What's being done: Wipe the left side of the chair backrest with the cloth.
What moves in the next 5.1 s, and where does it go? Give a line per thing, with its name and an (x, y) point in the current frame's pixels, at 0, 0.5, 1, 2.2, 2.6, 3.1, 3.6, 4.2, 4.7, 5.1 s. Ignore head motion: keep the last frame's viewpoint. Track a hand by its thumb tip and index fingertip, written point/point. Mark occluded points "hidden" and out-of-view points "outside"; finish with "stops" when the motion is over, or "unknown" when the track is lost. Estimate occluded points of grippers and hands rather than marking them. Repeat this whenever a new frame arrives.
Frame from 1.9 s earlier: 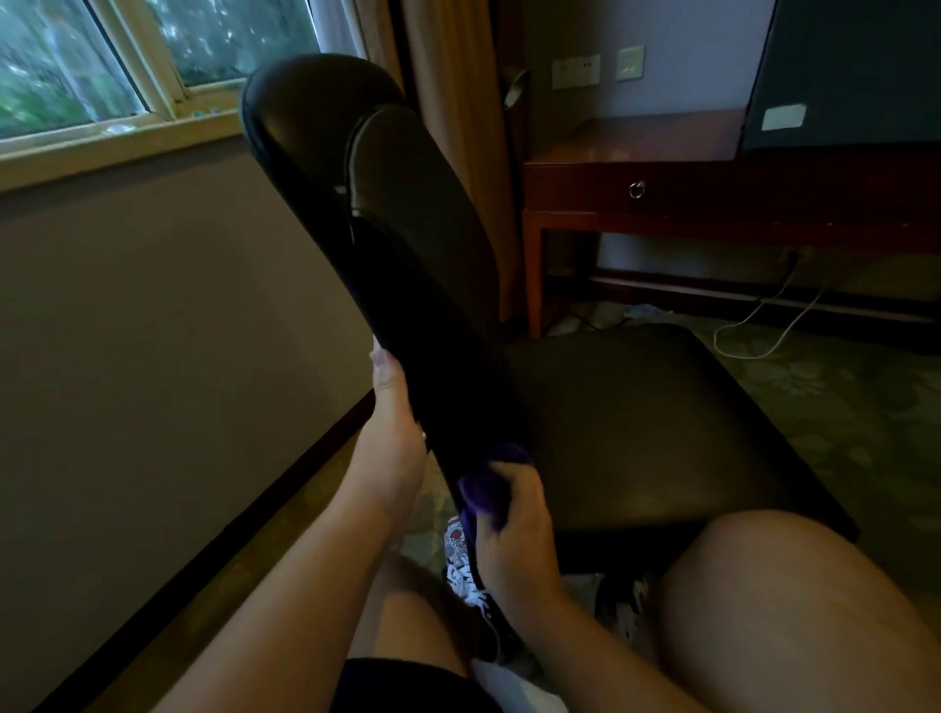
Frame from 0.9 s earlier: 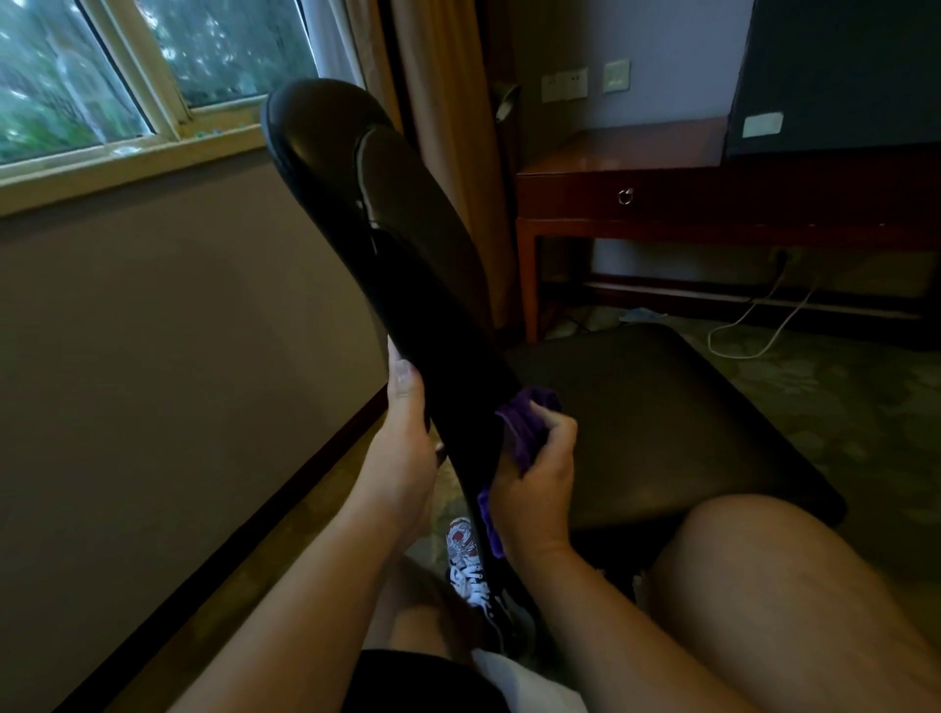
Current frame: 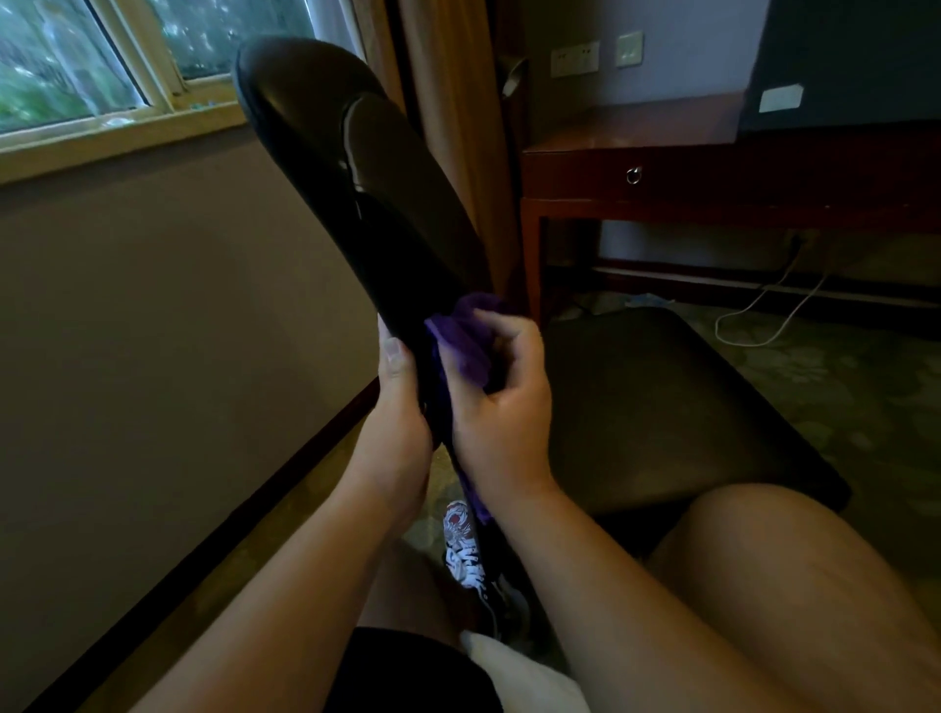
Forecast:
purple cloth: (465, 345) (505, 507) (504, 371) (328, 263) (310, 218) (304, 103) (286, 125) (297, 30) (340, 29) (310, 46)
left hand: (402, 332)/(425, 310) (395, 333)/(408, 305) (409, 326)/(420, 300) (246, 65)/(215, 21) (243, 74)/(208, 22) (244, 84)/(231, 28) (245, 76)/(234, 24) (244, 87)/(231, 29) (248, 90)/(241, 37) (245, 83)/(223, 23)
right hand: (447, 349)/(471, 324) (536, 474)/(559, 482) (496, 363)/(508, 336) (303, 161)/(290, 142) (270, 155)/(265, 108) (286, 111)/(299, 65) (268, 130)/(276, 81) (297, 43)/(318, 4) (337, 45)/(361, 28) (305, 41)/(325, 39)

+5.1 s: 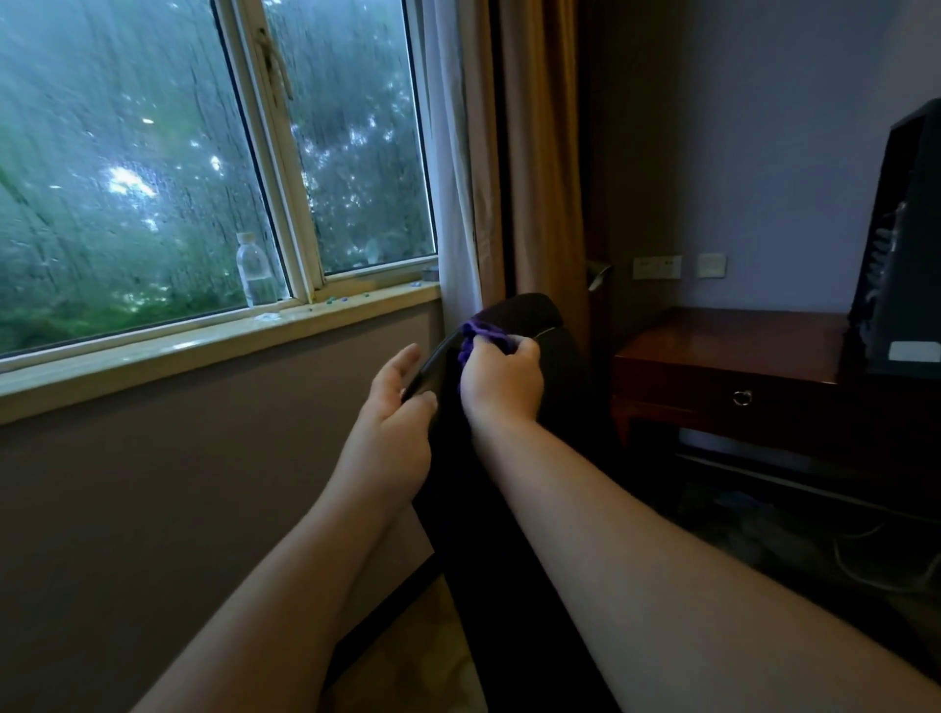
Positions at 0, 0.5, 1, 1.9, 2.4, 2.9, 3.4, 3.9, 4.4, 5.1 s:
purple cloth: (482, 340) (467, 374) (500, 311) (479, 438) (505, 351) (504, 320) (518, 310) (506, 343) (526, 315) (540, 321)
left hand: (431, 396)/(420, 337) (452, 402)/(452, 366) (436, 396)/(445, 358) (450, 407)/(427, 350) (466, 310)/(459, 319) (455, 338)/(448, 333) (456, 326)/(446, 331) (463, 319)/(449, 332) (461, 331)/(459, 322) (459, 335)/(455, 330)
right hand: (481, 340)/(495, 332) (459, 366)/(478, 351) (504, 309)/(515, 308) (462, 416)/(481, 401) (481, 363)/(508, 333) (508, 328)/(514, 294) (525, 301)/(531, 316) (495, 351)/(507, 354) (521, 335)/(537, 312) (545, 332)/(544, 319)

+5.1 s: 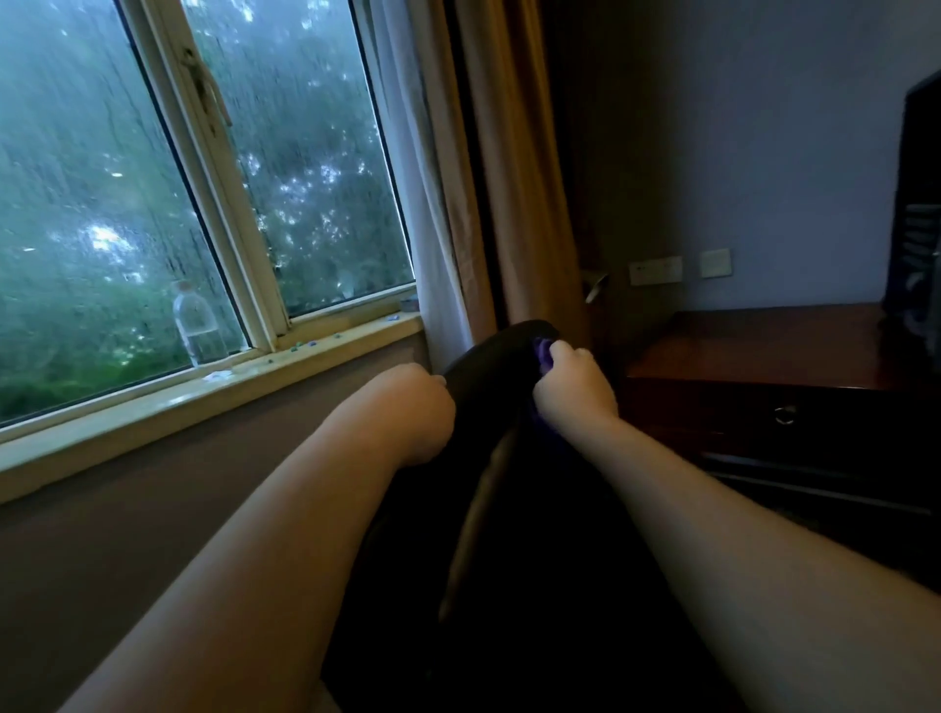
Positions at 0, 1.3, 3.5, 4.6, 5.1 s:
purple cloth: (543, 357) (561, 382) (492, 386) (486, 413) (548, 332)
left hand: (435, 397)/(432, 387) (435, 386)/(435, 371) (429, 372)/(427, 389) (415, 409)/(420, 379) (436, 380)/(436, 363)
right hand: (551, 372)/(546, 353) (560, 349)/(570, 324) (481, 386)/(492, 384) (465, 424)/(470, 420) (551, 329)/(562, 322)

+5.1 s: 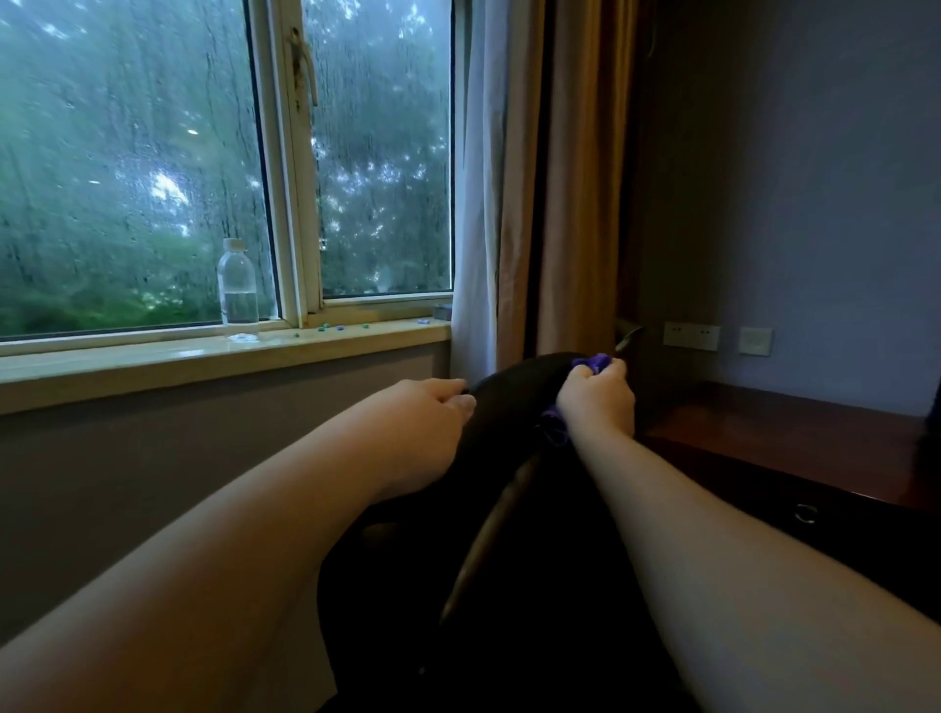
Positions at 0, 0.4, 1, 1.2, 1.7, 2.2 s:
purple cloth: (585, 370) (600, 372) outside outside outside outside
left hand: (473, 392)/(473, 374) (470, 392)/(472, 376) (457, 388)/(466, 414) (497, 416)/(498, 436) outside outside
right hand: (590, 368)/(601, 364) (604, 379)/(614, 372) (482, 617)/(482, 625) (723, 674)/(704, 671) outside outside

